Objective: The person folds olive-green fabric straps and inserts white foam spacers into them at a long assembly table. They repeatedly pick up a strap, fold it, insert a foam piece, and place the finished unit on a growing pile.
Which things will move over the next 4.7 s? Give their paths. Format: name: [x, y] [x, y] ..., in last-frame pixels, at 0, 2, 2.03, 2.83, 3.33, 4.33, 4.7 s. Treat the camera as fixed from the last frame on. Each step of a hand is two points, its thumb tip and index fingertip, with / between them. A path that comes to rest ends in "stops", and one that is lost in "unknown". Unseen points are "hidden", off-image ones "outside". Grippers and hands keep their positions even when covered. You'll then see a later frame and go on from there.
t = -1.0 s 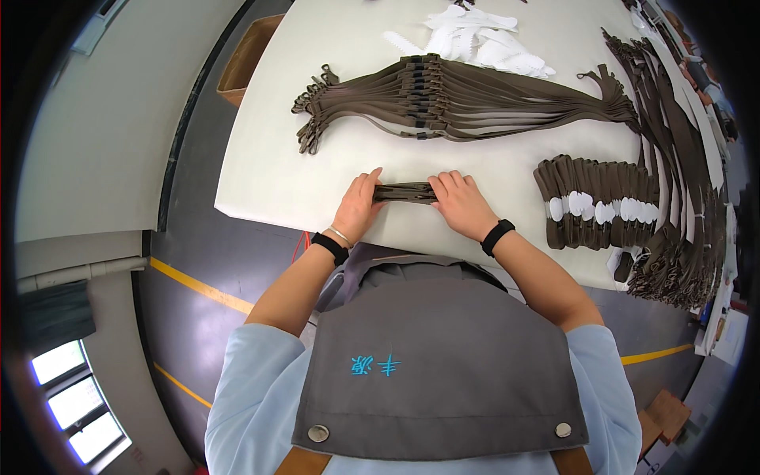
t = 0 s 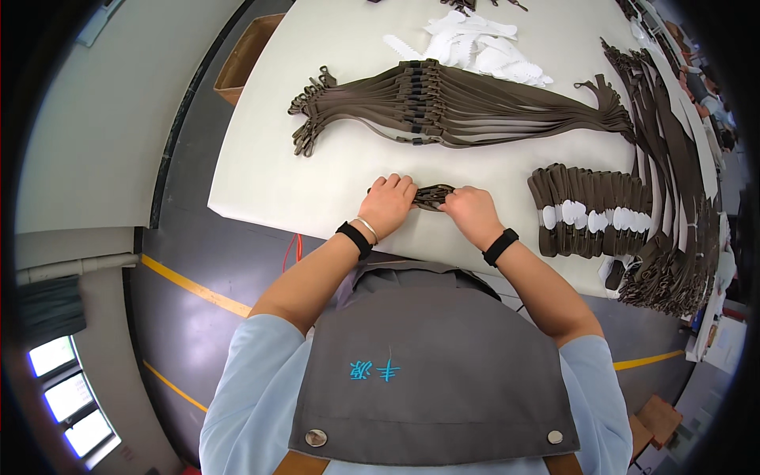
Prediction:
right hand: [447, 212]/[452, 210] [442, 217]/[442, 220] [441, 215]/[441, 219] [447, 212]/[444, 221] [440, 217]/[439, 220] [436, 214]/[440, 214] [433, 215]/[435, 211]

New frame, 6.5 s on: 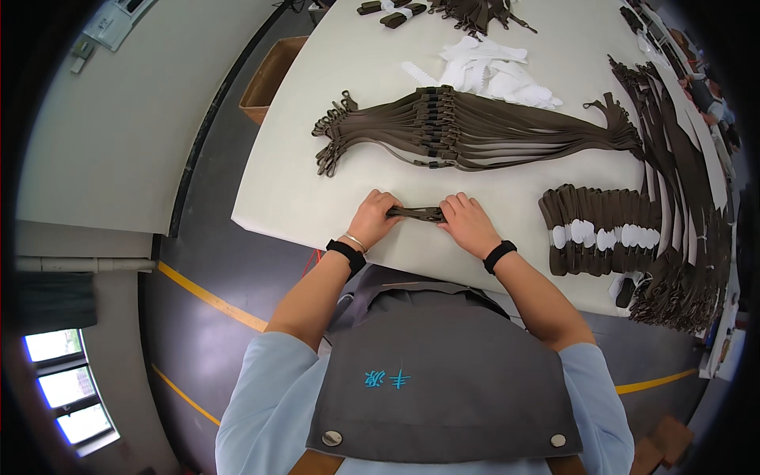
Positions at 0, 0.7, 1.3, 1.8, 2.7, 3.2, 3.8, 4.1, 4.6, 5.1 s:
folded olive-green strap: [419, 214] [420, 212] [439, 215] [435, 215] [436, 213] [427, 214] [426, 210] [424, 210] [432, 211] [434, 210]
left hand: [400, 220]/[399, 207] [407, 221]/[406, 203] [431, 224]/[433, 208] [431, 224]/[433, 207] [428, 215]/[430, 212] [405, 225]/[406, 202] [396, 216]/[399, 201] [394, 216]/[393, 201] [423, 223]/[425, 203] [421, 216]/[420, 216]
right hand: [440, 227]/[444, 211] [441, 228]/[442, 209] [463, 235]/[466, 199] [446, 228]/[445, 204] stops

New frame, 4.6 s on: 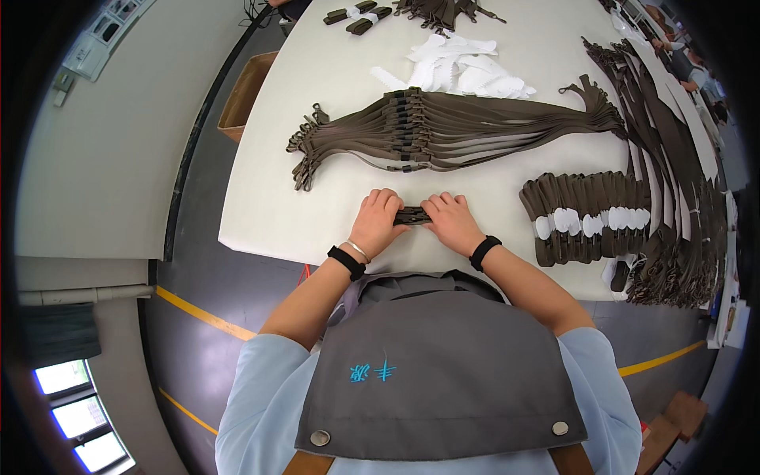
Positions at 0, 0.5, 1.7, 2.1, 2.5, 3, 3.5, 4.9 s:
left hand: [403, 228]/[402, 208] [400, 222]/[399, 221] [380, 230]/[368, 201] [389, 224]/[385, 220] [377, 217]/[374, 221] [395, 232]/[388, 197] [416, 224]/[415, 208] [411, 231]/[418, 213]
right hand: [427, 226]/[426, 210] [427, 227]/[425, 208] [427, 225]/[423, 207] [427, 225]/[423, 207] [426, 225]/[423, 207] [426, 226]/[422, 207] [455, 232]/[449, 196] [434, 233]/[427, 215]

